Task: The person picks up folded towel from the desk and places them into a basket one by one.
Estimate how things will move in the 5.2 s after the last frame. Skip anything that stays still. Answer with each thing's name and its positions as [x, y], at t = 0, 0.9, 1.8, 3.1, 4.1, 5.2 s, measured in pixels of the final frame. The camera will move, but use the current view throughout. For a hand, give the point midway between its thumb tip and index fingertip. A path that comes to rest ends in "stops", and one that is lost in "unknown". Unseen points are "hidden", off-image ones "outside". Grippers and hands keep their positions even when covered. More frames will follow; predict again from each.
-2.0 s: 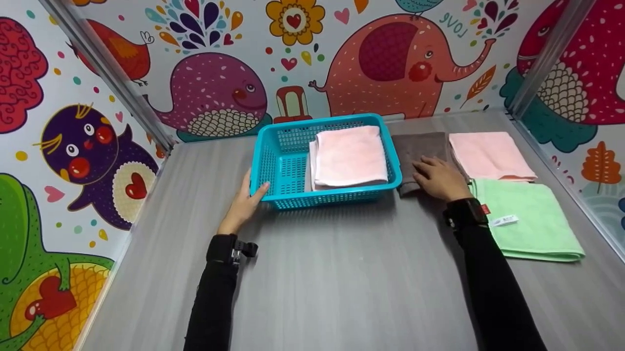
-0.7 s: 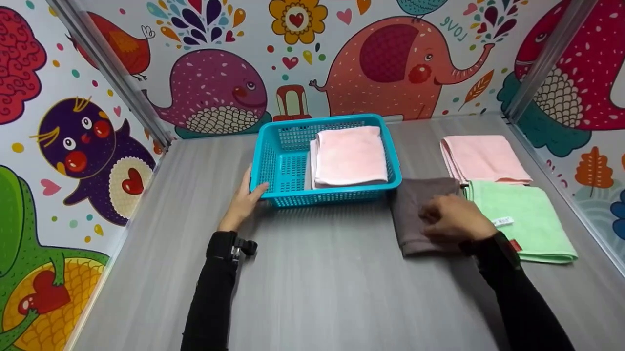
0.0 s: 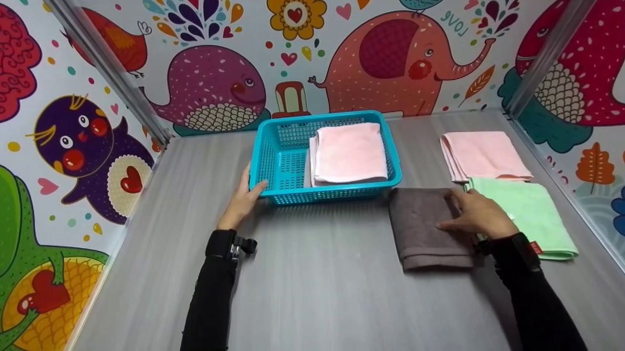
brown folded towel: [433, 228] [362, 245] [364, 245] [317, 155] [292, 157] [290, 162]
right hand: [441, 217] [374, 234] [371, 234] [335, 146] [301, 164] [302, 173]

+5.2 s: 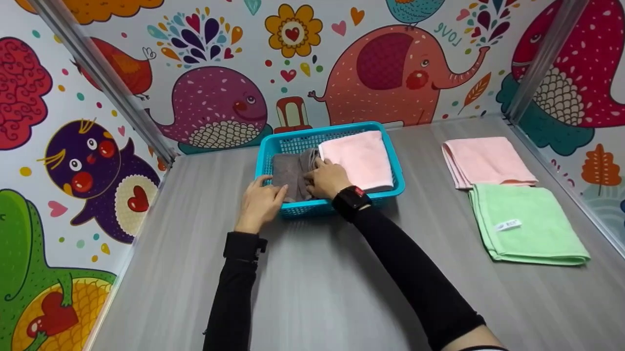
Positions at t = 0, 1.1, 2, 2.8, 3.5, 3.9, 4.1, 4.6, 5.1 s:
green folded towel: [527, 223] [527, 223] [524, 223] [471, 226] [420, 233] [422, 234] [426, 237] [395, 256] [373, 255]
right hand: [305, 186] [324, 201] [543, 195] [486, 206] [430, 216] [432, 219] [433, 221] [402, 228] [385, 225]

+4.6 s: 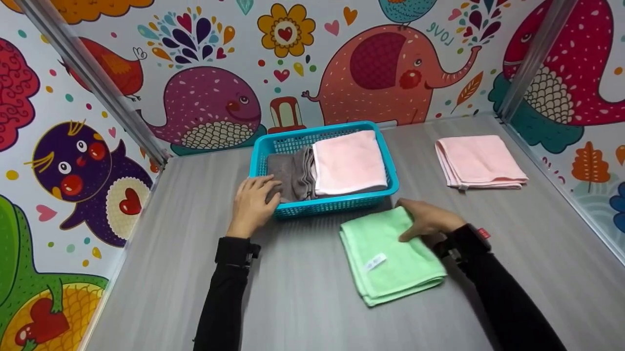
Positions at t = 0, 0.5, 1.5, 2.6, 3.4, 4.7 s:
green folded towel: [391, 255] [368, 254] [369, 253] [333, 207] [283, 169] [290, 176]
left hand: [279, 193] [287, 195] [338, 231] [298, 194] [265, 172] [267, 193]
right hand: [397, 227] [380, 224] [380, 229] [354, 193] [309, 147] [301, 179]

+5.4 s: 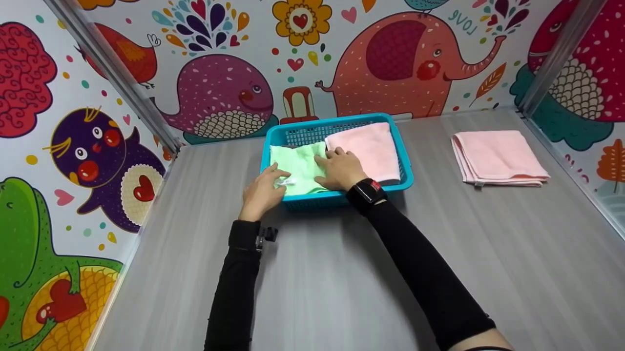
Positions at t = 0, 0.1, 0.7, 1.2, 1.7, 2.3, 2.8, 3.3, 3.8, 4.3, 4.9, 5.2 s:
pink folded towel: [499, 158] [499, 158] [499, 158] [499, 158] [498, 157] [466, 159] [443, 160] [450, 183] [458, 224] [464, 230] [395, 238] [386, 239]
right hand: [314, 172] [314, 171] [358, 162] [460, 148] [479, 164] [447, 166] [426, 168] [431, 191] [441, 229] [481, 212] [416, 223] [407, 224]

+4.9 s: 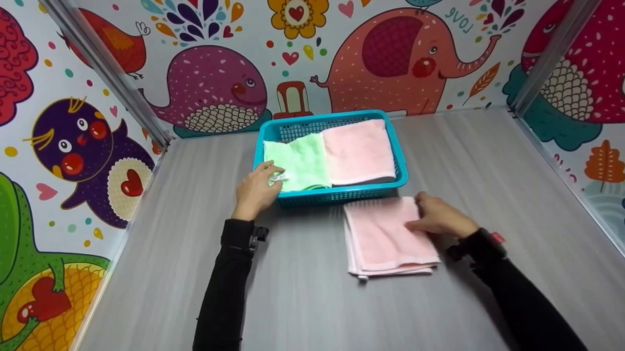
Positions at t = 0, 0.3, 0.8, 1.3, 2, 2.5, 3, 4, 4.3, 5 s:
pink folded towel: [389, 236] [380, 237] [380, 237] [381, 237] [388, 232] [361, 194] [309, 158] [298, 159] stops
left hand: [281, 180] [279, 170] [339, 234] [349, 239] [351, 231] [329, 188] [285, 166] [277, 168] [277, 168] [281, 175]
right hand: [410, 221] [401, 222] [403, 230] [404, 232] [412, 226] [386, 194] [332, 155] [321, 161] [319, 155] [311, 172]

